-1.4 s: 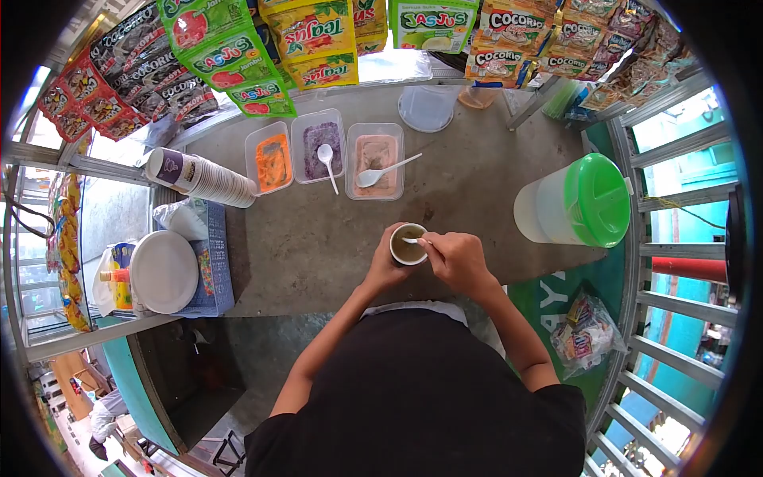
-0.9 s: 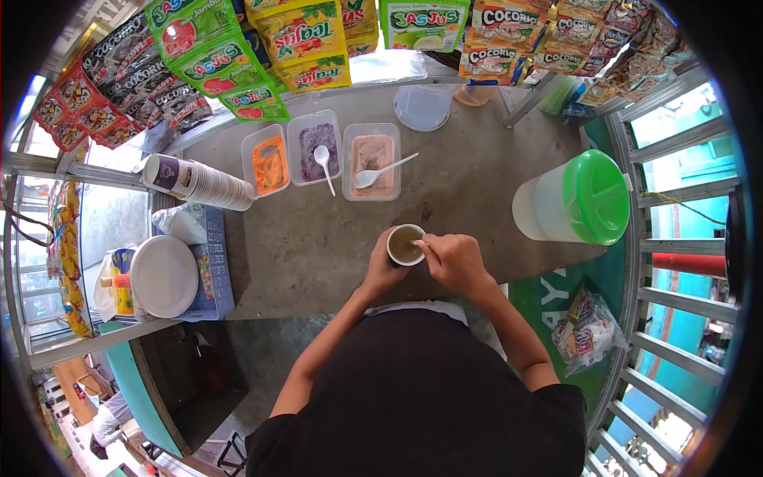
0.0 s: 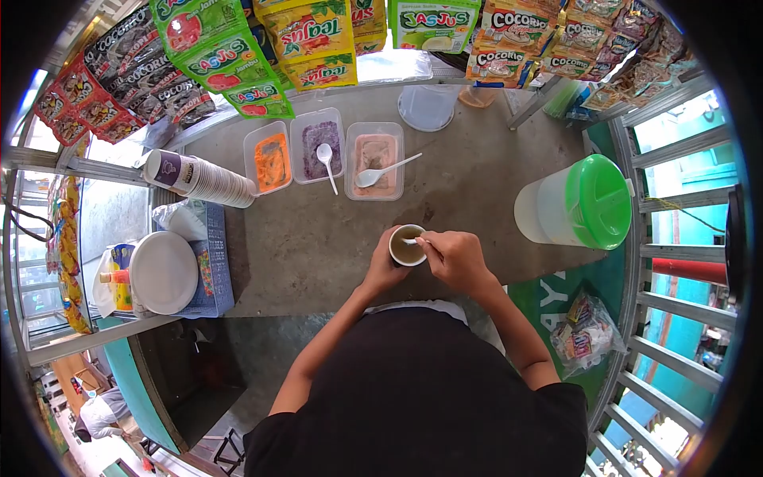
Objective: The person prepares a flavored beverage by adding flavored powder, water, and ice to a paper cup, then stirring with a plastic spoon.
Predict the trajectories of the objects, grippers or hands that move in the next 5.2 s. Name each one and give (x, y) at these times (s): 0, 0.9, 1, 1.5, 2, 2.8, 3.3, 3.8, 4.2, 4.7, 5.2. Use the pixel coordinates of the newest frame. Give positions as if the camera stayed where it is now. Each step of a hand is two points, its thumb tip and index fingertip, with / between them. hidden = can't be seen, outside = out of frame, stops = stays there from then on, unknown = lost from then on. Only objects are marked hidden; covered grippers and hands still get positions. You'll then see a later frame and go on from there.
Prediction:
white plastic stirring spoon: (415, 241) (418, 243) (417, 247) (415, 240) (418, 246) (415, 247) (417, 242) (417, 251) (425, 241) (450, 234) (453, 235)
right hand: (421, 243)/(429, 248) (422, 243)/(431, 249) (422, 247)/(429, 252) (423, 243)/(428, 247) (421, 246)/(431, 252) (421, 247)/(426, 251) (422, 245)/(428, 249) (421, 251)/(431, 257) (447, 248)/(445, 244) (479, 238)/(476, 236) (484, 237)/(480, 237)

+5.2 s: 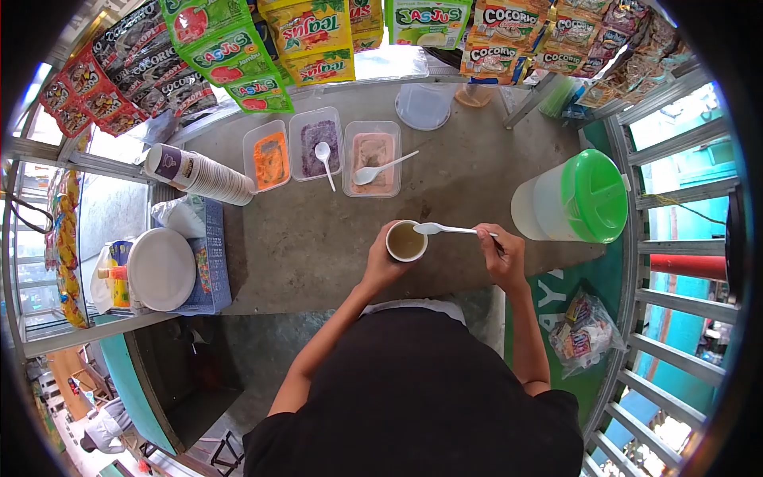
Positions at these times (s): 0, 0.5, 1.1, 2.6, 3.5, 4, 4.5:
paper cup with drink: (406, 242) (406, 242) (407, 240) (420, 221) (445, 200) (433, 217) (418, 234)
white plastic stirring spoon: (449, 229) (455, 231) (413, 249) (428, 237) (456, 216) (441, 220) (426, 233)
right hand: (480, 231)/(476, 232) (489, 229)/(484, 232) (426, 258)/(427, 252) (433, 245)/(434, 239) (458, 222)/(461, 216) (447, 232)/(447, 223) (431, 236)/(436, 237)

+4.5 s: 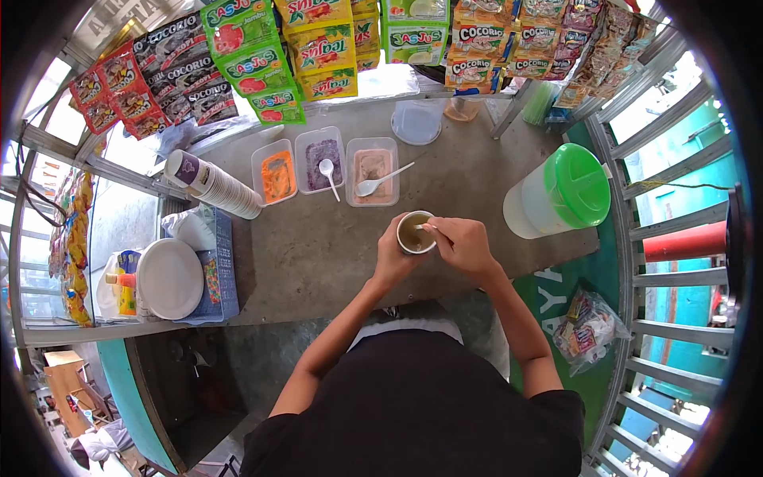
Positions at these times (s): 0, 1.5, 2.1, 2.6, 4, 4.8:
paper cup with drink: (417, 233) (395, 233) (395, 230) (393, 230) (342, 284) (337, 292)
white plastic stirring spoon: (424, 227) (401, 224) (394, 234) (418, 217) (238, 227) (215, 277)
left hand: (433, 245)/(414, 214) (414, 246)/(395, 213) (413, 245)/(395, 212) (411, 245)/(393, 210) (365, 292)/(338, 265) (361, 293)/(336, 270)
right hand: (429, 228)/(434, 230) (407, 224)/(419, 226) (402, 234)/(411, 236) (442, 222)/(442, 217) (267, 202)/(255, 211) (213, 265)/(223, 268)

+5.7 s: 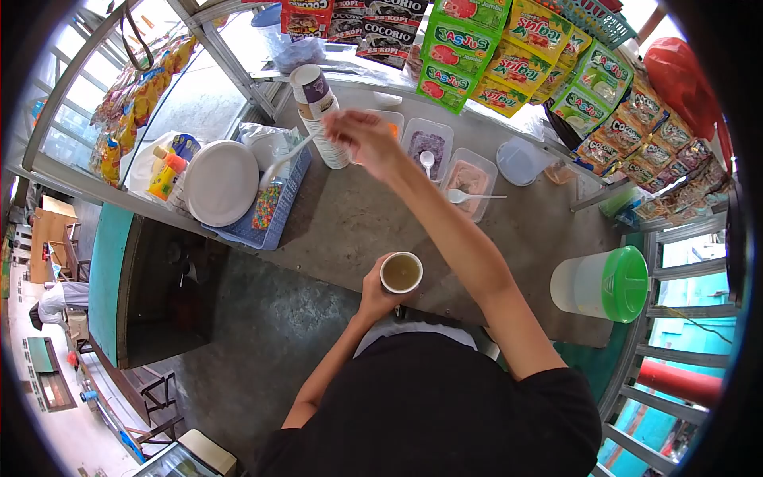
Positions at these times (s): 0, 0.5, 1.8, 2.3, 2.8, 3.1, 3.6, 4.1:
paper cup with drink: (401, 273) (416, 256) stops
white plastic stirring spoon: (290, 155) hidden (270, 72) stops
left hand: (415, 286)/(400, 256) (428, 268)/(414, 240) (330, 117)/(301, 100) (326, 122)/(308, 105) (336, 115)/(309, 101) (335, 115)/(311, 98) (334, 121)/(312, 103) (333, 124)/(316, 108)
right hand: (331, 116)/(324, 123) (283, 93)/(308, 59) (288, 98)/(306, 73) (286, 106)/(297, 79) (309, 122)/(322, 85) (316, 122)/(319, 87) (310, 117)/(312, 97) (310, 117)/(311, 107)

